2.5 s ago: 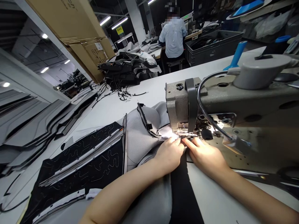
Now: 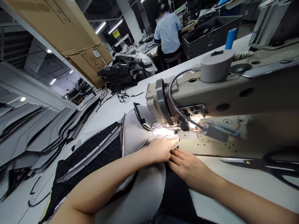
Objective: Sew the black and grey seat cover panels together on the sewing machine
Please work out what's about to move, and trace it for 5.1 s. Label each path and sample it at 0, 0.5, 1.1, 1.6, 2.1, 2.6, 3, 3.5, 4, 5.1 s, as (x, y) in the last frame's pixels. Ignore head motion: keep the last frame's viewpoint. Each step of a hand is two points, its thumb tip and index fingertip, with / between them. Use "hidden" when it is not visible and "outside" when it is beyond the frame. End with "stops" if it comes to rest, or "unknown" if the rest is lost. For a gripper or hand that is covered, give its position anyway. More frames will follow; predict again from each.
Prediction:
black and grey seat cover panels: (121, 169) (123, 166) stops
left hand: (168, 152)/(176, 146) (165, 150)/(174, 141) (168, 144)/(174, 139) (171, 149)/(174, 142) (166, 155)/(175, 138) (168, 150)/(174, 136) (169, 156)/(175, 139) (171, 155)/(175, 136) (175, 157)/(177, 138) (167, 169)/(173, 148)
right hand: (177, 168)/(168, 161) (177, 170)/(167, 161) (186, 174)/(168, 164) (193, 179)/(172, 170) (192, 186)/(170, 175) (189, 181)/(166, 166) (167, 179)/(163, 178) (161, 206)/(154, 190) (154, 195)/(147, 185) (151, 207)/(142, 206)

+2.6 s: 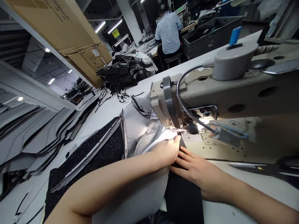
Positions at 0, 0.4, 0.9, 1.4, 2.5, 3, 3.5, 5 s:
black and grey seat cover panels: (124, 167) (121, 169) (122, 166) (124, 167) (123, 168) (126, 161) (127, 163) (127, 165)
left hand: (171, 153)/(177, 138) (173, 160)/(179, 141) (175, 159)/(179, 138) (179, 161)/(180, 140) (171, 174)/(177, 151) (175, 162)/(179, 139) (177, 175)/(177, 147) (159, 219)/(175, 186)
right hand: (195, 187)/(169, 171) (171, 185)/(166, 183) (164, 215)/(157, 196) (157, 202)/(149, 191) (153, 215)/(144, 214) unknown

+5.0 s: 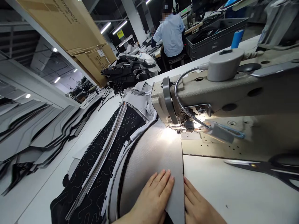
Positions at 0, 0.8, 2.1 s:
black and grey seat cover panels: (128, 159) (125, 150) (126, 126)
left hand: (156, 209)/(172, 180) (166, 165)/(175, 153) (172, 129)/(175, 131)
right hand: (181, 204)/(171, 192) (178, 204)/(170, 193) (174, 181)/(168, 168)

